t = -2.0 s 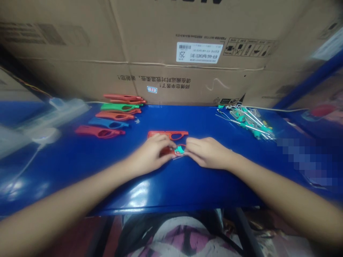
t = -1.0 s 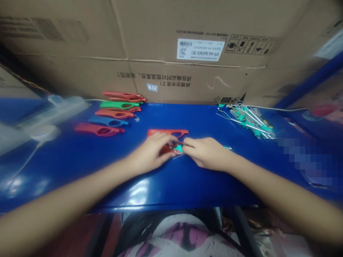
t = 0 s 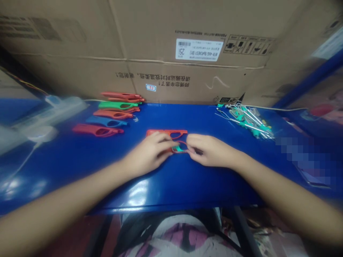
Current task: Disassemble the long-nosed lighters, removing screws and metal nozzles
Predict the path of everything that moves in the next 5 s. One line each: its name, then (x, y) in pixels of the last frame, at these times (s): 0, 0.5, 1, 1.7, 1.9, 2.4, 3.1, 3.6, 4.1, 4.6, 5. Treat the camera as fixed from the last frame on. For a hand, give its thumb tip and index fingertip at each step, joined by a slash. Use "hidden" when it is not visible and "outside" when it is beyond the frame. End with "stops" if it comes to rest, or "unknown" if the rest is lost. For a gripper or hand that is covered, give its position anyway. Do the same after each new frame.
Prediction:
small piezo igniter: hidden hidden hidden hidden hidden hidden (230, 111) (173, 139) (167, 132) (169, 134) (171, 136)
left hand: (171, 151)/(181, 145) (171, 151)/(176, 152) (172, 151)/(177, 152) (172, 152)/(177, 151) (171, 153)/(177, 152) (170, 153)/(179, 152) (173, 153)/(179, 148) (177, 146)/(182, 142) (171, 139)/(172, 133) (171, 138)/(174, 130) (169, 138)/(173, 135)
right hand: (193, 152)/(196, 155) (189, 150)/(188, 152) (188, 149)/(188, 152) (210, 121)/(207, 120) (230, 116)/(225, 113) (239, 114)/(237, 111) (227, 112)/(230, 111) (178, 152)/(180, 148) (181, 153)/(176, 149) (182, 152)/(182, 153) (181, 149)/(182, 149)

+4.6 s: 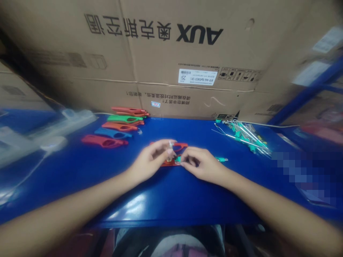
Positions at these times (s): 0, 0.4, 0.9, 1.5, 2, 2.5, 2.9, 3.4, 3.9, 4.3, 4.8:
small piezo igniter: (171, 147) (173, 149) (173, 155) (174, 159) stops
left hand: (173, 151)/(176, 143) (172, 151)/(175, 148) (174, 153)/(173, 156) (175, 156)/(174, 164) (176, 159)/(176, 165) (176, 160)/(176, 165) (176, 161)/(176, 166) (177, 160)/(177, 166) (176, 158)/(174, 165) stops

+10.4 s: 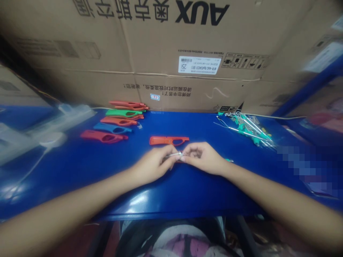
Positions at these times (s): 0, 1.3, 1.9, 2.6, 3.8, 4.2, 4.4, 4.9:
small piezo igniter: (179, 154) (179, 152) (177, 152) (172, 157) (170, 160) (171, 159) (170, 160) (173, 157)
left hand: (179, 157)/(175, 163) (179, 154)/(174, 163) (178, 153)/(175, 160) (170, 160)/(170, 160) (167, 162)/(169, 164) (166, 162)/(171, 162) (167, 163)/(172, 160) (168, 160)/(172, 156)
right hand: (179, 159)/(182, 158) (180, 153)/(184, 156) (181, 148)/(184, 155) (182, 147)/(184, 153) (184, 172)/(172, 162) (183, 172)/(174, 161) (183, 175)/(172, 161) (190, 169)/(176, 156)

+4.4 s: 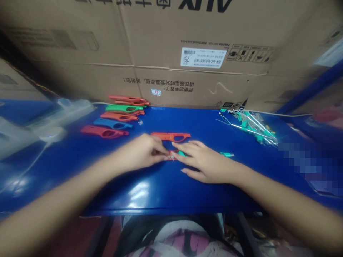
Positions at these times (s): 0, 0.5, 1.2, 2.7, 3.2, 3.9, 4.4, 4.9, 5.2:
orange lighter casing half: (170, 136) (170, 136) (170, 136) (172, 137) (178, 136) (177, 151) stops
small piezo igniter: (171, 156) (174, 153) hidden hidden (178, 154) stops
left hand: (168, 159)/(173, 157) (169, 157)/(173, 153) (172, 156)/(182, 157) (178, 160)/(185, 157) (171, 145)/(179, 134) (169, 157)/(169, 154) stops
right hand: (184, 172)/(173, 157) (191, 166)/(177, 153) (192, 156)/(182, 150) (196, 142)/(186, 142) (195, 136)/(197, 134) (188, 159)/(183, 148) (189, 157)/(184, 149) stops

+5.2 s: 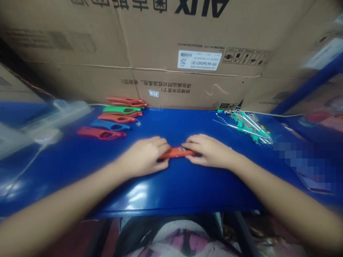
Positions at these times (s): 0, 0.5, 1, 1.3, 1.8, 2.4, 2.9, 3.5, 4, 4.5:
orange lighter casing half: (174, 151) (175, 150) (175, 151) (175, 152) (183, 135) (186, 135) stops
left hand: (167, 159)/(166, 155) (169, 155)/(168, 152) (167, 158)/(169, 153) (169, 160)/(169, 153) (170, 158)/(170, 129) (174, 165)/(186, 158) (174, 161)/(185, 159) (171, 162)/(186, 161) stops
right hand: (188, 158)/(181, 149) (190, 154)/(185, 151) (191, 157)/(192, 154) (192, 158)/(193, 156) (198, 136)/(199, 138) (191, 154)/(191, 157) (192, 156)/(190, 158) (191, 157)/(190, 160) stops

